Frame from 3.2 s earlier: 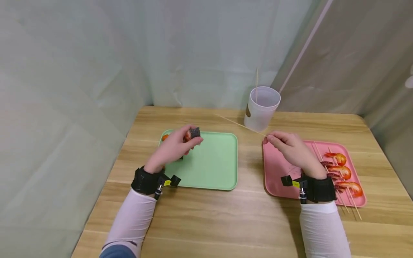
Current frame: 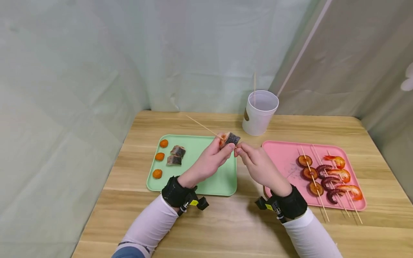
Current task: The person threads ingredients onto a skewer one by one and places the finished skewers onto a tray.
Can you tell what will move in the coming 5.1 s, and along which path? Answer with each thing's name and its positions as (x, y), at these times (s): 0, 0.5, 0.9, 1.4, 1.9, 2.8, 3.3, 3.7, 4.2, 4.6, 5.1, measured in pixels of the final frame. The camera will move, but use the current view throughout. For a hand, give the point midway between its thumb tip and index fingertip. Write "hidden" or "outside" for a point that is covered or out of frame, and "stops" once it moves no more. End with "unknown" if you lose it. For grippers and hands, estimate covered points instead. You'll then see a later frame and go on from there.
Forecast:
wooden skewer: (214, 133) (213, 133) (211, 133) (211, 133) (227, 125) stops
fish chunk with dark skin: (231, 140) (229, 140) (227, 138) (227, 139) (239, 131) stops
fish chunk with dark skin: (174, 161) (174, 161) (174, 161) (174, 161) (175, 161) (176, 161) (176, 158) (177, 158) (177, 159) (174, 153) (186, 131)
left hand: (227, 144) (226, 143) (223, 141) (224, 141) (192, 156) (167, 164) (166, 162) (168, 162) (169, 160) (168, 157) (179, 134)
right hand: (230, 153) (229, 153) (230, 153) (231, 152) (242, 145) stops

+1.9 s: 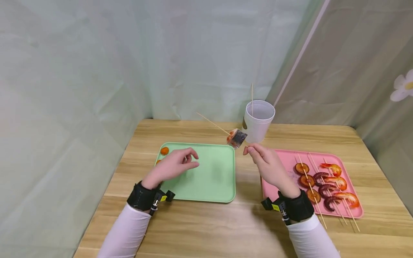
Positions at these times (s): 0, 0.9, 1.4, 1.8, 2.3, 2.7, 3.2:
fish chunk with dark skin: (175, 166) (176, 167) (176, 164) (177, 164) (177, 165) (174, 159) (186, 138)
left hand: (191, 162) (167, 170) (166, 168) (169, 168) (169, 166) (169, 163) (180, 140)

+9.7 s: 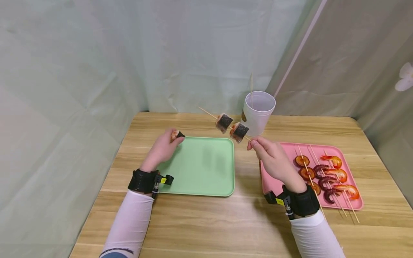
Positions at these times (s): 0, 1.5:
wooden skewer: (230, 128) (222, 134)
fish chunk with dark skin: (239, 132) (233, 139)
fish chunk with dark skin: (224, 123) (217, 130)
fish chunk with dark skin: (179, 135) (187, 110)
left hand: (174, 135) (175, 112)
right hand: (244, 145) (238, 152)

